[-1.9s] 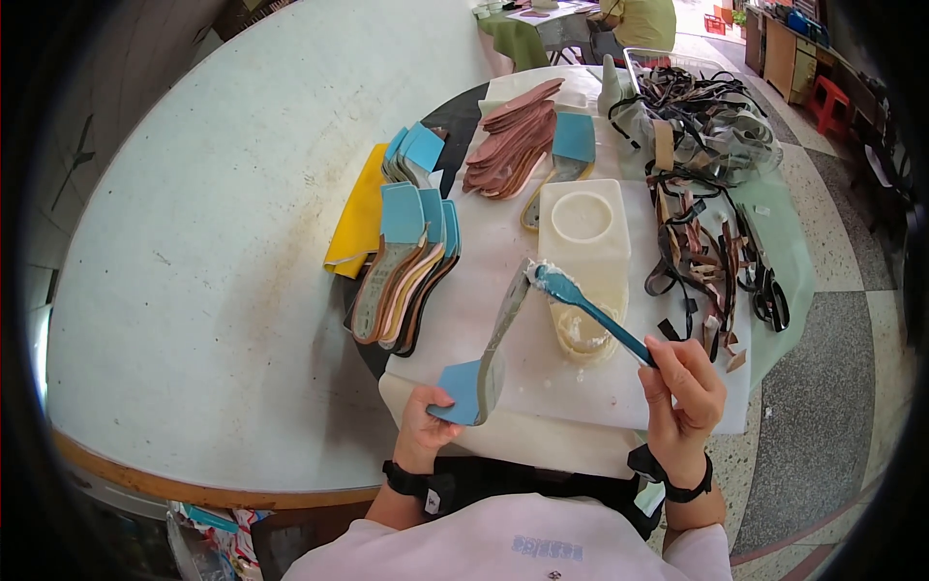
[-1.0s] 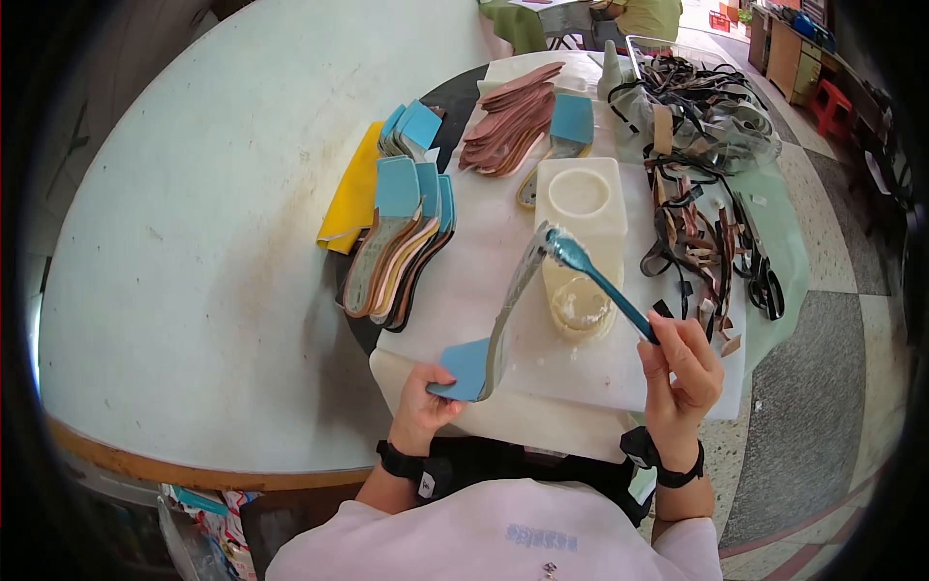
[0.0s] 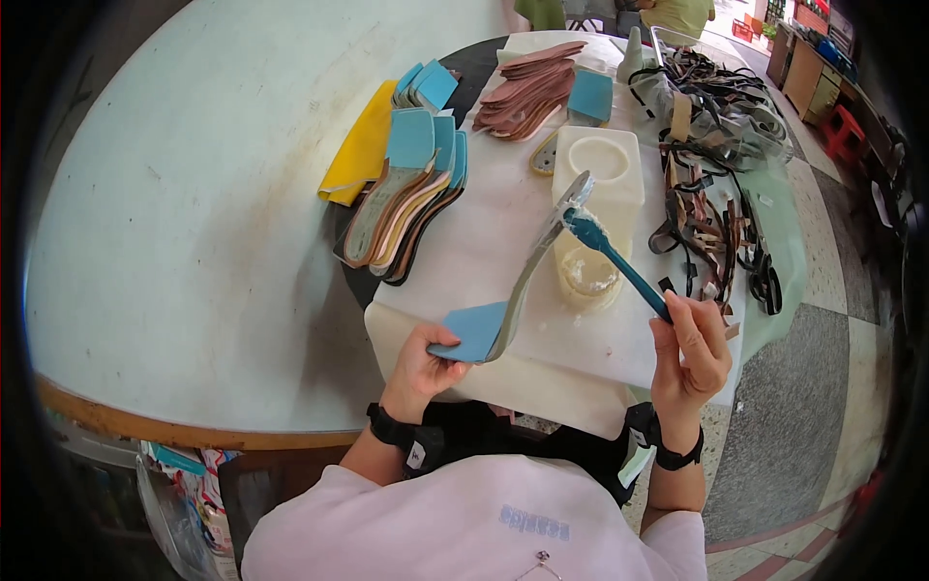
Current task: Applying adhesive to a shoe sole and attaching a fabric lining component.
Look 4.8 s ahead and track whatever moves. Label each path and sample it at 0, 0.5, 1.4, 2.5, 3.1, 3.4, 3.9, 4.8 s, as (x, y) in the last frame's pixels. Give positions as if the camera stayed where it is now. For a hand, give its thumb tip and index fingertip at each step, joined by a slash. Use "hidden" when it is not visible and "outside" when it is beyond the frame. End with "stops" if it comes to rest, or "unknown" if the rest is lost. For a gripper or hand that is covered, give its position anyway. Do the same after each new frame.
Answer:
gray insole with blue toe pad: (520, 283) (539, 260) (559, 266) (569, 276) (563, 284) (565, 293) (562, 295) (555, 300)
teal and white toothbrush: (630, 272) (626, 313) (608, 343) (627, 327) (642, 294) (668, 277) (684, 269) (658, 297)
left hand: (446, 334)/(473, 337) (455, 312)/(478, 323) (473, 319)/(499, 328) (472, 334)/(497, 345) (471, 336)/(490, 346) (470, 342)/(492, 354) (463, 352)/(485, 360) (462, 355)/(483, 364)
right hand: (655, 320)/(670, 292) (648, 343)/(651, 321) (628, 362)/(633, 340) (643, 350)/(649, 328) (659, 323)/(667, 301) (677, 312)/(690, 289) (690, 311)/(704, 288) (673, 330)/(686, 309)

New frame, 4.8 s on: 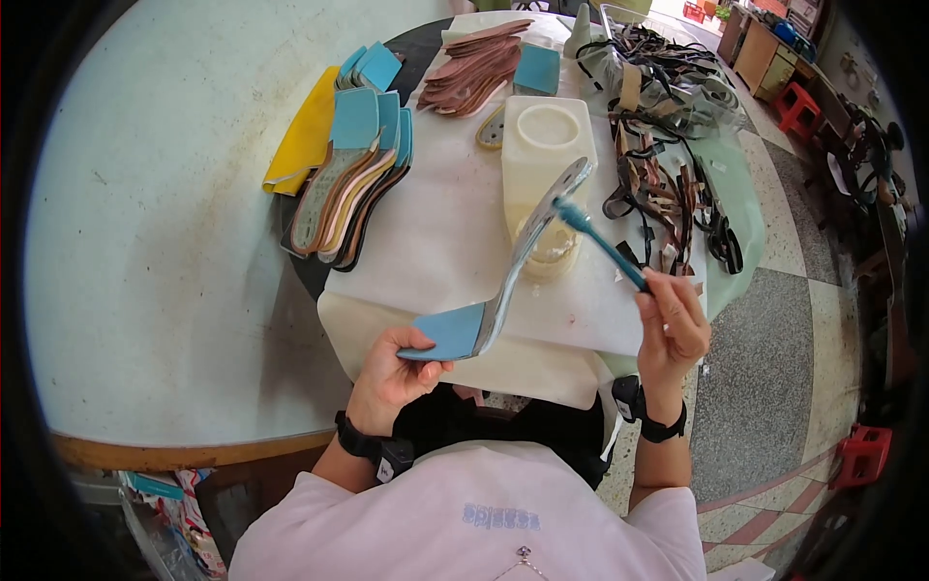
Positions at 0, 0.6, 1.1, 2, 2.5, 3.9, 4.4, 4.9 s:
gray insole with blue toe pad: (512, 273) (515, 274) (518, 275) (521, 248) (524, 242) (472, 234) (419, 211) (424, 239)
teal and white toothbrush: (620, 260) (612, 273) (640, 260) (563, 332) (566, 328) (599, 266) (601, 277) (601, 277)
left hand: (421, 338)/(444, 346) (423, 336)/(447, 345) (427, 337)/(450, 346) (441, 302)/(469, 307) (439, 306)/(464, 310) (400, 300)/(422, 292) (399, 292)/(419, 290) (396, 293)/(401, 290)
right hand: (638, 293)/(650, 270) (634, 300)/(647, 277) (655, 288)/(669, 267) (592, 348)/(599, 327) (597, 346)/(605, 325) (624, 295)/(630, 283) (721, 386)/(722, 374) (600, 403)/(601, 391)

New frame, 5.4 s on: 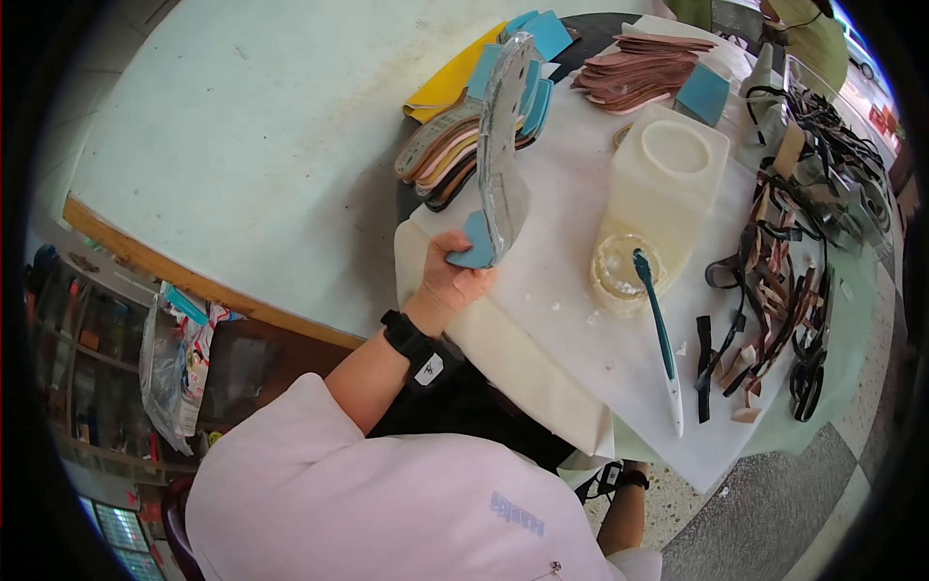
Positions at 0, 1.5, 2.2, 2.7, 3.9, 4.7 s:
gray insole with blue toe pad: (499, 174) (485, 188) (483, 197) (472, 197) (599, 213) (587, 327)
long black fabric strip: hidden (738, 302) (738, 302) (738, 302) (741, 301) (840, 401)
left hand: (463, 238)/(477, 251) (454, 233)/(461, 251) (449, 242)/(474, 245) (443, 250)/(474, 231) (502, 250)/(522, 258) (489, 282)/(516, 278)
right hand: (611, 449)/(615, 441) (610, 436)/(617, 422) (614, 435)/(612, 431) (625, 439)/(631, 435) (722, 373)/(715, 363) unknown

